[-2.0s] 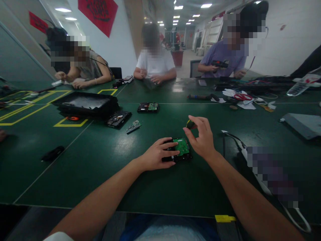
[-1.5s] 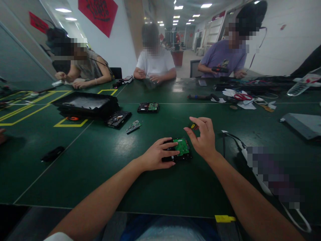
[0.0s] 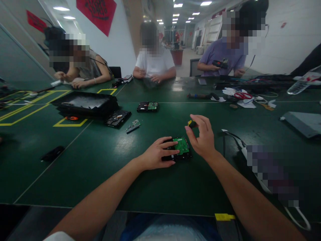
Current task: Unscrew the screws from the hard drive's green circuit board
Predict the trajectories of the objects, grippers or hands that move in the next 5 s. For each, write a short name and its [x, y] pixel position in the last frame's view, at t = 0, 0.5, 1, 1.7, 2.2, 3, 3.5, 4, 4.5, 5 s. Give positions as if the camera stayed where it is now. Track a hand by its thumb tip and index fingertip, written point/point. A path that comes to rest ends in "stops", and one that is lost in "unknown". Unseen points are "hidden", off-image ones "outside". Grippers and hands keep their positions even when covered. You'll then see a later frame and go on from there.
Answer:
yellow and black screwdriver: [191, 125] [191, 125] [191, 125] [192, 124] [202, 126] [191, 138] stops
right hand: [188, 129]/[190, 116] [189, 128]/[190, 118] [188, 128]/[189, 117] [190, 128]/[192, 113] [198, 124]/[197, 117] [183, 141]/[182, 136] stops

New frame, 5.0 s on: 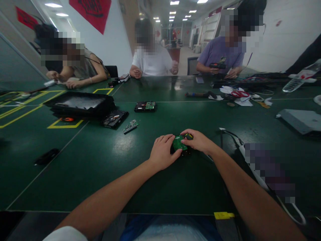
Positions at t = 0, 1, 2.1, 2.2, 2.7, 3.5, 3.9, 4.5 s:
yellow and black screwdriver: [189, 137] [190, 137] [192, 123] [191, 123] [192, 122] [191, 123] [188, 122] [188, 122]
right hand: [181, 141]/[180, 135] [180, 141]/[180, 135] [186, 127]/[191, 114] stops

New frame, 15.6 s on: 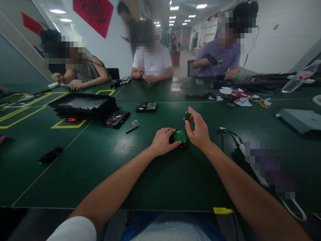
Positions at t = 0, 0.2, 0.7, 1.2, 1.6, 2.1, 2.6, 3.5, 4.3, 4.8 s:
black hard drive with green circuit board: [178, 139] [178, 140] [178, 139] [178, 139] [178, 139] [177, 139] [165, 143] [175, 147] stops
yellow and black screwdriver: [188, 117] [188, 118] [187, 117] [188, 118] [192, 117] [198, 119] [195, 124] [190, 133] stops
left hand: [180, 142]/[177, 130] [180, 142]/[177, 130] [180, 142]/[177, 131] [180, 142]/[177, 130] [180, 142]/[177, 130] [180, 139]/[176, 129] [159, 153]/[162, 133] [170, 144]/[169, 130] [171, 145]/[172, 133] [172, 144]/[174, 132]
right hand: [187, 122]/[188, 107] [185, 123]/[188, 108] [185, 123]/[188, 108] [185, 123]/[187, 109] [190, 121]/[193, 107] [196, 119]/[195, 107] [192, 125]/[191, 119] [181, 135]/[183, 135] [186, 139]/[188, 136] [187, 134]/[188, 133]

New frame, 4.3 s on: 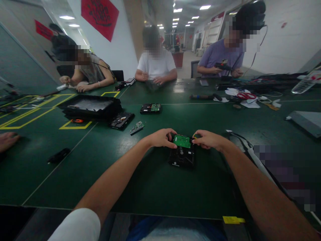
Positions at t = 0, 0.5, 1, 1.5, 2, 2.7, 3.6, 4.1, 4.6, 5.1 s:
yellow and black screwdriver: [196, 137] [196, 134] [192, 112] [187, 116] [194, 124] [190, 118] [187, 122] [186, 121] [185, 123] [180, 119]
right hand: [191, 142]/[193, 139] [192, 137]/[193, 136] [188, 111]/[190, 107] [182, 117]/[186, 113] [192, 123]/[196, 117] [186, 118]/[189, 110] [183, 123]/[185, 114] [183, 124]/[185, 114] [178, 125]/[179, 114] [179, 115]/[176, 113]

